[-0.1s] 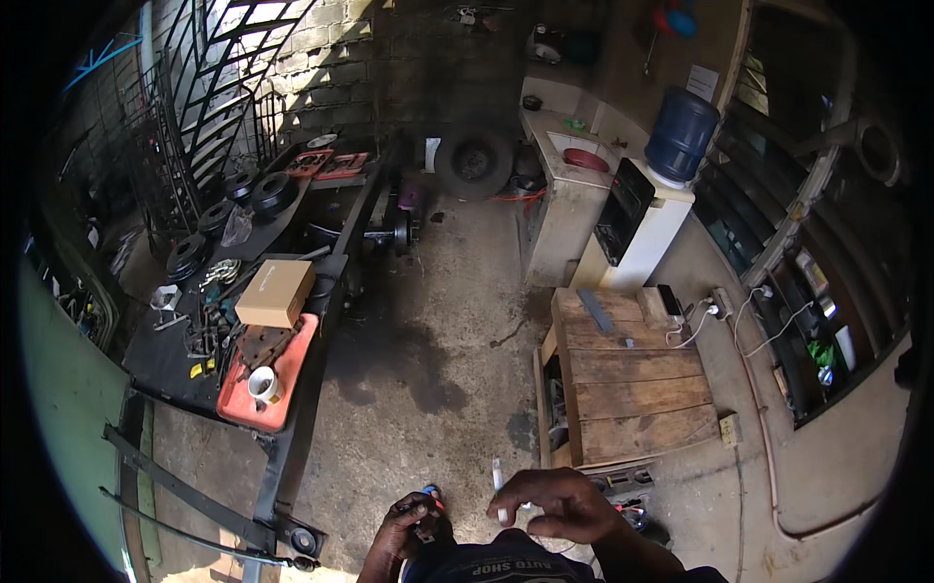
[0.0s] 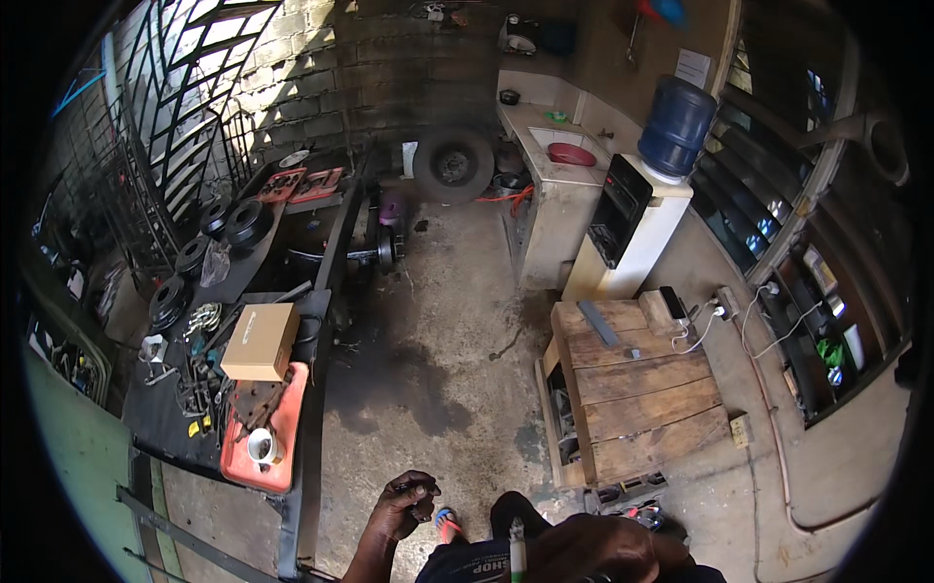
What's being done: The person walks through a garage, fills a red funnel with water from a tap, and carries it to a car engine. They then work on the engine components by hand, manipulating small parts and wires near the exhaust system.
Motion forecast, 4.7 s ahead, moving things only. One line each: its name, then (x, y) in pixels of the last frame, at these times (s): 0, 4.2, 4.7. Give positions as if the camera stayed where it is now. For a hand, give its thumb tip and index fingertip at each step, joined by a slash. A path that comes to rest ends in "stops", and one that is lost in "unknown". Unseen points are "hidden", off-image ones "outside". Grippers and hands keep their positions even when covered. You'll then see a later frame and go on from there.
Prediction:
small metal bracket parts: (420, 493) (551, 133) (551, 134)
left hand: (442, 481)/(450, 476) (554, 132)/(554, 134) (554, 133)/(554, 135)

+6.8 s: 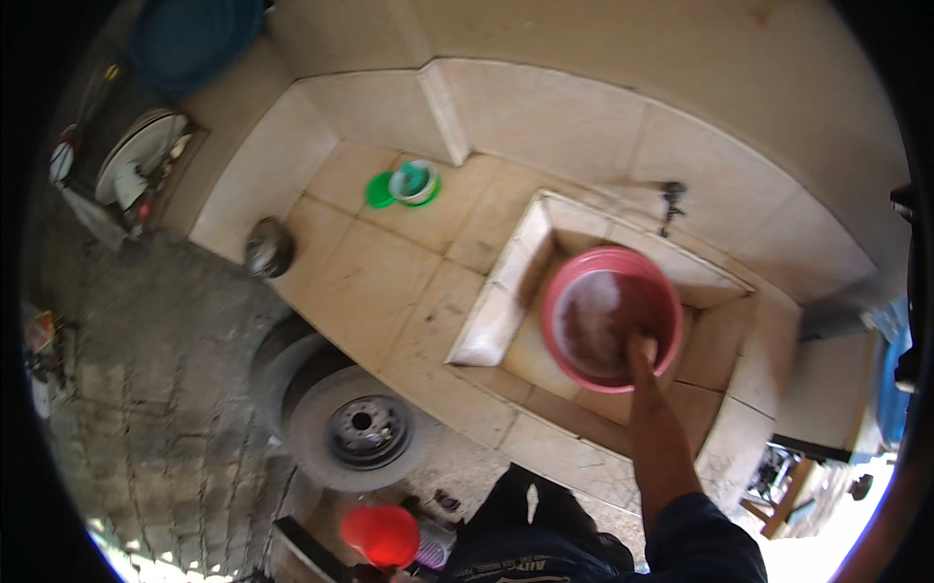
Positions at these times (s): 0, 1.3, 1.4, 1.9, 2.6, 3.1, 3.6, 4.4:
red plastic water dipper: (382, 535) (308, 463) (308, 465) (328, 470) (321, 447) (318, 431) (331, 458) (477, 308)
left hand: (395, 562)/(392, 573) (325, 476)/(318, 485) (327, 469)/(321, 478) (337, 456)/(330, 464) (312, 459)/(308, 462) (313, 445)/(309, 448) (342, 445)/(338, 447) (454, 346)/(446, 359)
right hand: (628, 321)/(625, 328) (367, 275)/(379, 253) (459, 246)/(477, 226) (341, 344)/(342, 319) (356, 335)/(370, 309) (691, 468)/(707, 470) (606, 342)/(611, 344) (662, 213)/(658, 196)

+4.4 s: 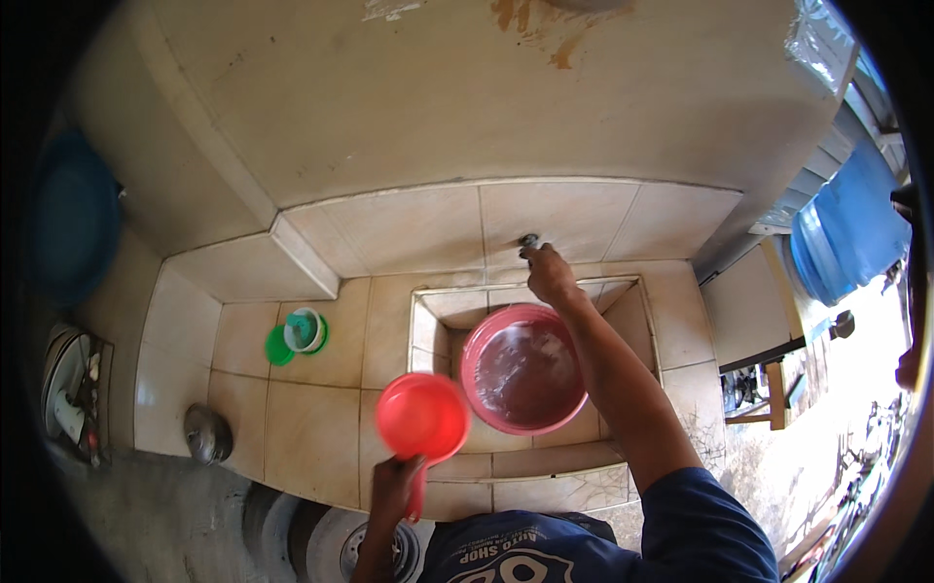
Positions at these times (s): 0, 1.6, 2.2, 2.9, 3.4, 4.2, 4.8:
red plastic water dipper: (422, 420) (537, 325) (544, 321) (544, 316) (541, 312) (529, 320) (510, 403)
left hand: (421, 458)/(419, 470) (530, 357)/(530, 355) (545, 355)/(544, 353) (539, 351)/(539, 351) (537, 344)/(537, 346) (524, 354)/(526, 352) (490, 443)/(483, 446)
right hand: (536, 267)/(527, 253) (535, 270)/(528, 251) (546, 274)/(542, 260) (539, 247)/(538, 250) (538, 270)/(542, 260) (530, 271)/(539, 258) (576, 413)/(581, 405)

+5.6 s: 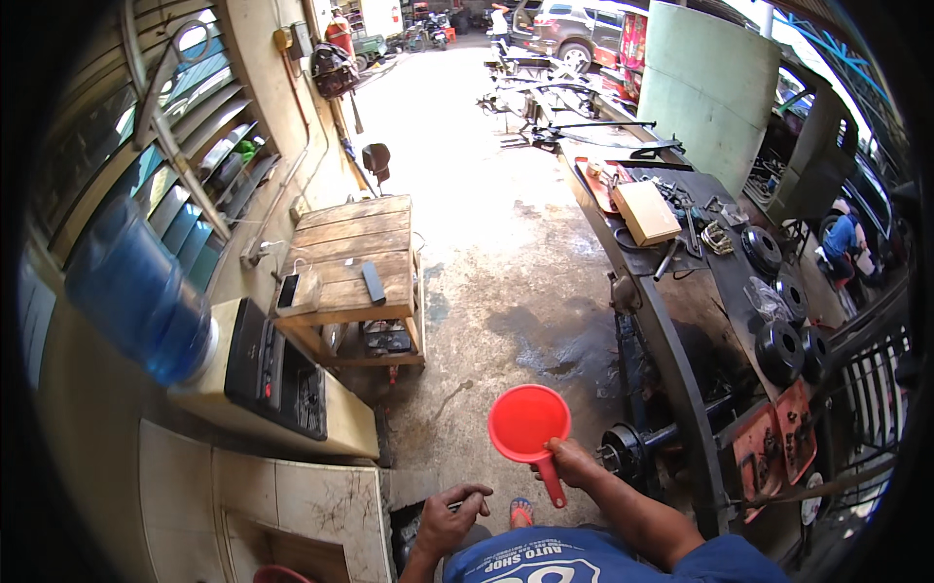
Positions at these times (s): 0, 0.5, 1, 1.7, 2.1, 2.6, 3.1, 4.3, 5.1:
red plastic water dipper: (530, 426) (616, 354) (560, 212) (501, 134) (488, 124) (470, 98) (465, 90) (490, 62) (540, 58)
cigarette: (458, 506) hidden hidden (430, 104) (415, 159) (407, 124) (402, 103) hidden (512, 54)
left hand: (477, 497)/(485, 496) (427, 166)/(443, 154) (445, 98)/(447, 86) (437, 109)/(432, 101) (418, 158)/(415, 161) (413, 150)/(412, 153) (403, 103)/(402, 105) (450, 75)/(450, 76) (511, 53)/(512, 55)
right hand: (547, 446)/(536, 450) (617, 362)/(609, 367) (564, 218)/(559, 226) (508, 135)/(506, 141) (493, 125)/(491, 130) (474, 98)/(473, 101) (468, 89)/(467, 92) (490, 62)/(488, 63) (538, 57)/(537, 58)

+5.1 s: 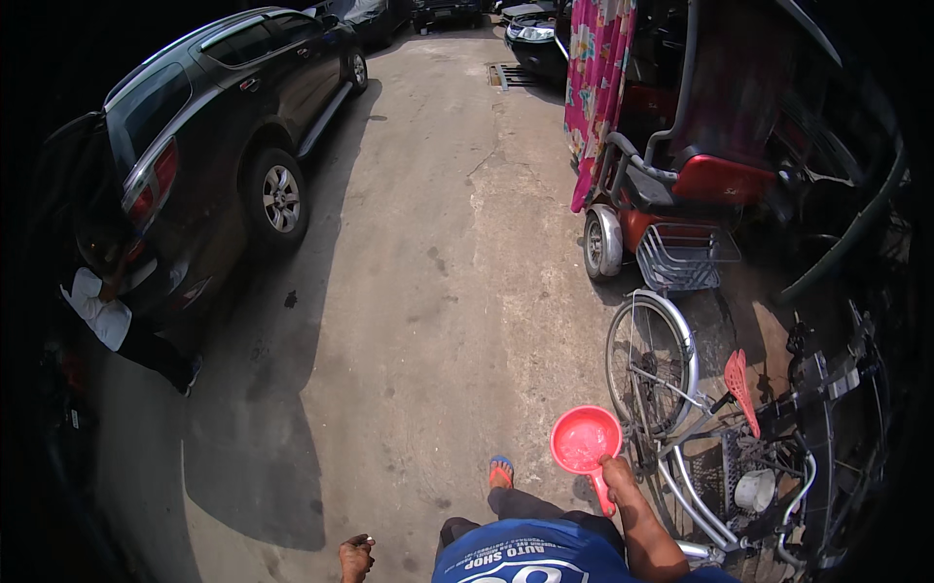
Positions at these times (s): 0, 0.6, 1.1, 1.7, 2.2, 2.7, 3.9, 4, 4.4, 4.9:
red plastic water dipper: (587, 442) (531, 213) (489, 120) (479, 67) (472, 47) (470, 33) (475, 20) (476, 18) (479, 14) (479, 11)
cigarette: (368, 541) (349, 303) (368, 172) (390, 86) (409, 55) (422, 35) hidden hidden hidden hidden
left hand: (369, 545)/(369, 536) (352, 303)/(353, 305) (371, 170)/(372, 173) (391, 86)/(390, 88) (412, 82)/(412, 85) (420, 36)/(422, 36) outside outside (447, 12)/(448, 13) (457, 2)/(460, 3)
right hand: (603, 457)/(596, 463) (534, 223)/(531, 229) (493, 121)/(490, 126) (480, 68)/(479, 71) (474, 46)/(473, 49) (470, 33)/(469, 35) (475, 19)/(474, 21) (476, 18)/(475, 19) (478, 14)/(477, 15) (478, 10)/(478, 12)

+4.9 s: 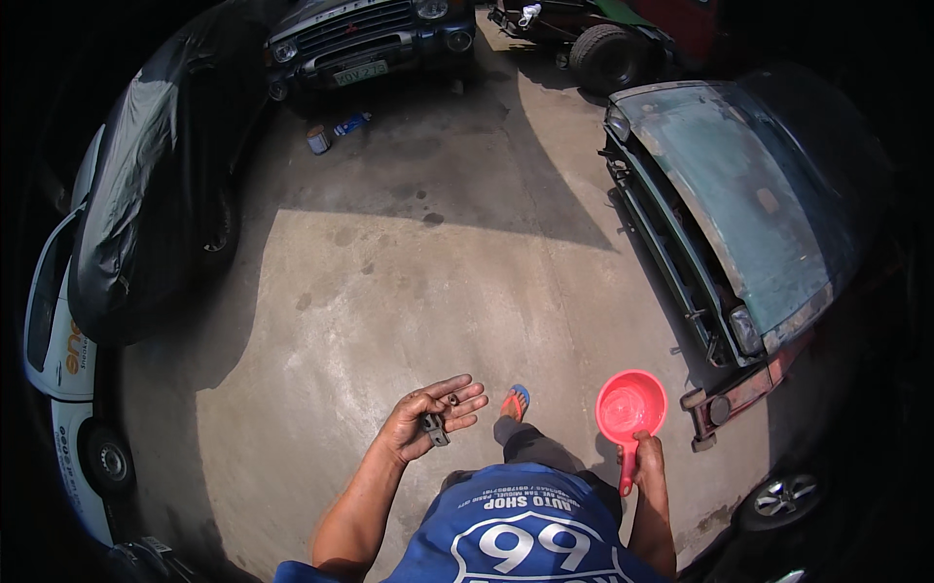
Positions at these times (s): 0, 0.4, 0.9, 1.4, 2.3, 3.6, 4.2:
red plastic water dipper: (630, 408) (603, 206) (580, 107) (593, 65) (664, 59) (760, 94) (781, 107)
small metal bracket parts: (435, 427) (453, 177) (483, 70) (526, 47) (622, 32) (741, 70) hidden
left hand: (442, 404)/(470, 380) (454, 159)/(476, 162) (490, 63)/(497, 70) (531, 44)/(533, 48) (629, 34)/(630, 37) (743, 70)/(744, 72) (749, 94)/(748, 94)
right hand: (636, 432)/(628, 431) (613, 219)/(609, 226) (586, 110)/(581, 116) (598, 66)/(595, 70) (666, 59)/(663, 60) (760, 92)/(758, 94) (782, 107)/(780, 108)

